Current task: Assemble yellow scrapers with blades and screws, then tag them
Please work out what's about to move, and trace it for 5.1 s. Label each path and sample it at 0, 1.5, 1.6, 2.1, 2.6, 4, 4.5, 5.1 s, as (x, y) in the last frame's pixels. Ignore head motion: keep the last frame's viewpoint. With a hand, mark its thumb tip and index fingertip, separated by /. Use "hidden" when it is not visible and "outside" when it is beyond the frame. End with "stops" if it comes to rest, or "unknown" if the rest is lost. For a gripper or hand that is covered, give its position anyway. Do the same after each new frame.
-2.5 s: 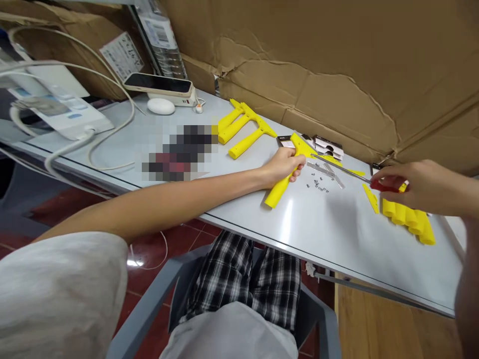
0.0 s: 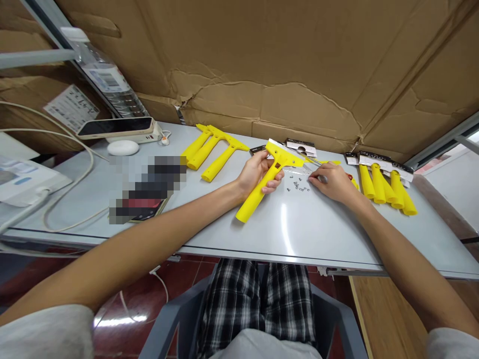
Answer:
yellow scraper: (266, 182) (271, 179) (272, 180) (273, 183) (272, 183) (279, 189) stops
thin metal blade: (296, 171) (300, 173) (299, 173) (302, 173) (300, 165) (296, 157) stops
left hand: (270, 151)/(279, 166) (291, 166)/(285, 163) (294, 171)/(288, 166) (295, 175)/(290, 169) (291, 173)/(289, 169) (298, 182)/(294, 177) stops
right hand: (310, 178)/(310, 179) (318, 175)/(316, 178) (315, 179)/(313, 180) (310, 180)/(309, 181) (308, 181)/(309, 177) (302, 175)/(302, 171) stops

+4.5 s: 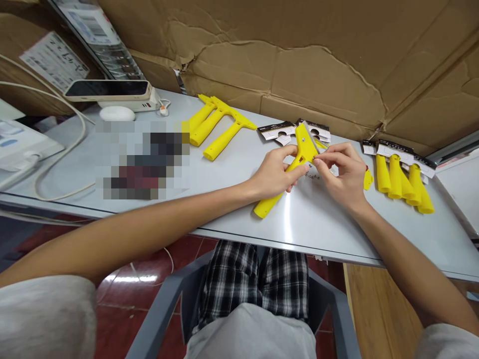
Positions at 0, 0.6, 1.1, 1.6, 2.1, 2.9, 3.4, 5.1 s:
yellow scraper: (288, 175) (288, 177) (287, 177) (286, 177) (286, 176) (286, 172) (285, 164) (295, 170)
thin metal blade: (311, 140) (311, 141) (308, 142) (307, 142) (305, 141) (308, 137) (313, 136) (327, 158)
left hand: (310, 168)/(307, 162) (312, 169)/(306, 165) (311, 169)/(307, 165) (309, 167)/(304, 164) (310, 167)/(304, 163) (304, 171)/(305, 160) (296, 162)/(295, 135) (297, 179)/(318, 169)
right hand: (317, 160)/(315, 159) (318, 159)/(315, 159) (316, 162)/(315, 158) (312, 168)/(315, 158) (314, 167)/(308, 158) (317, 163)/(315, 156) (341, 152)/(339, 145) (327, 159)/(322, 166)

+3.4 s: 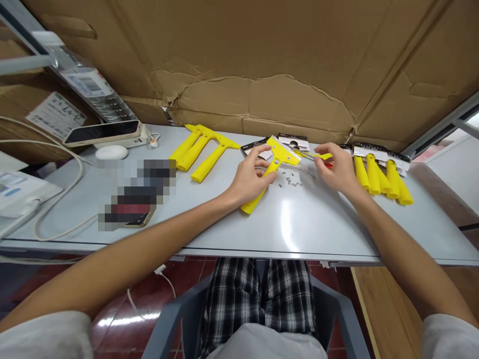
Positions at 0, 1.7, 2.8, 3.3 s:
yellow scraper: (266, 177) (275, 181) (268, 179) (269, 180)
thin metal blade: (287, 149) (302, 167) (286, 147) (285, 147)
left hand: (277, 174)/(272, 150) (278, 189)/(296, 178) (279, 170)/(279, 152) (281, 169)/(278, 156)
right hand: (317, 159)/(315, 153) (300, 168)/(301, 174) (306, 178)/(303, 179) (296, 175)/(293, 175)

